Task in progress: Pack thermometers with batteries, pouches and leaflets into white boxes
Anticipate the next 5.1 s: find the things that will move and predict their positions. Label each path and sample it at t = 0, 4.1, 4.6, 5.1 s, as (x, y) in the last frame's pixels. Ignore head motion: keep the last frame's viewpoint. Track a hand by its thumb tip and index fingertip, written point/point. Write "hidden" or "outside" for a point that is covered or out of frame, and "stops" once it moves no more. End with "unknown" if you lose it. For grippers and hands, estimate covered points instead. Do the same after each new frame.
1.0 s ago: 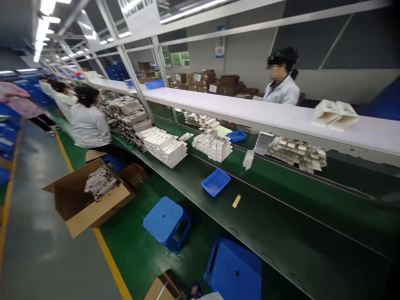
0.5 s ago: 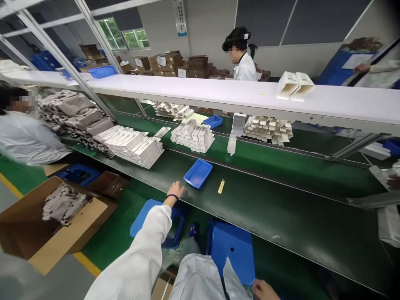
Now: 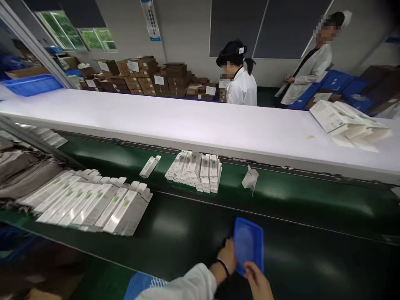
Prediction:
small blue plastic tray: (249, 246) (278, 259) stops
stack of white boxes: (195, 171) (167, 221) (164, 215) (164, 215)
single white thermometer box: (150, 166) (150, 166) (196, 177) (214, 213)
left hand: (238, 258)/(235, 240) (137, 245)/(137, 244) unknown

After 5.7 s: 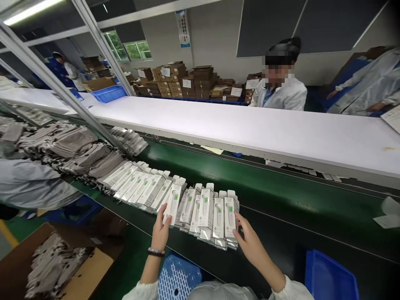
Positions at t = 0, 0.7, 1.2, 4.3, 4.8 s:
stack of white boxes: (208, 215) (209, 216) (210, 215) (206, 214) (213, 209)
left hand: (170, 214)/(167, 204) (173, 210)/(173, 201) (177, 212)/(179, 204) unknown
right hand: (235, 229)/(233, 213) (232, 234)/(233, 217) (233, 238)/(233, 218) (238, 231)/(236, 230) (253, 248)/(252, 246)

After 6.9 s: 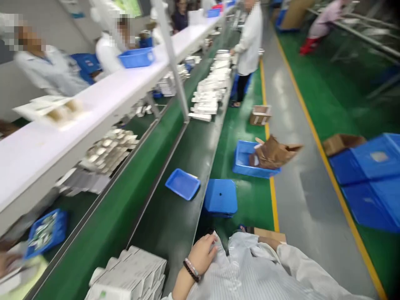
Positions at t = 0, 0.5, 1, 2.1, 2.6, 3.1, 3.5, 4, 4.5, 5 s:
small blue plastic tray: (182, 184) (182, 184) (182, 187) (169, 209) (169, 209) (169, 209) hidden hidden hidden hidden
yellow utility knife: (193, 176) (193, 176) (193, 176) (241, 214) (275, 265) outside (305, 297) (308, 298) (291, 253) (284, 247)
blue stool with perforated seat: hidden hidden hidden hidden hidden (234, 281) (232, 272) stops
left hand: (215, 247)/(218, 243) (234, 203)/(234, 201) (190, 203)/(188, 201) unknown

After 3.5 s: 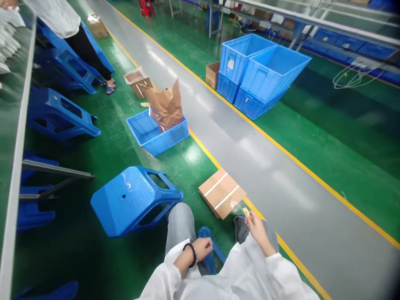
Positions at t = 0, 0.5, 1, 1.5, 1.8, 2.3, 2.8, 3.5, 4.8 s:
yellow utility knife: (246, 213) (250, 211) (228, 182) (223, 182) (222, 181) (221, 182) stops
left hand: (215, 249)/(212, 250) (224, 211)/(221, 211) (217, 186)/(215, 184) stops
right hand: (245, 213)/(246, 220) (249, 212)/(246, 216) (228, 185)/(227, 188) (222, 186)/(222, 187) (221, 185)/(223, 186) (221, 187)/(222, 187) stops

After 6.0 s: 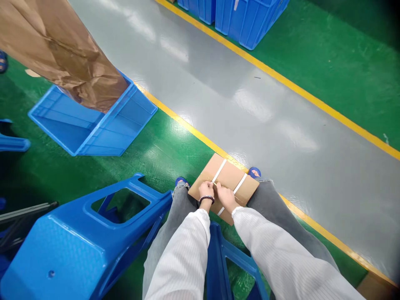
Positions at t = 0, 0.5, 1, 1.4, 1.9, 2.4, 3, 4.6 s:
yellow utility knife: hidden (213, 184) (237, 188) (244, 195) (240, 197) (233, 198) (234, 198) (204, 175)
white packing strap: (239, 185) (239, 185) (239, 185) (245, 192) (247, 190) (244, 187) (242, 187) (242, 183)
left hand: (213, 182)/(212, 186) (210, 181)/(210, 185) (222, 194)/(219, 195) (232, 200)/(231, 200) (233, 199)/(231, 202) (230, 196)/(229, 200) (230, 196)/(229, 201) (213, 198)/(212, 199)

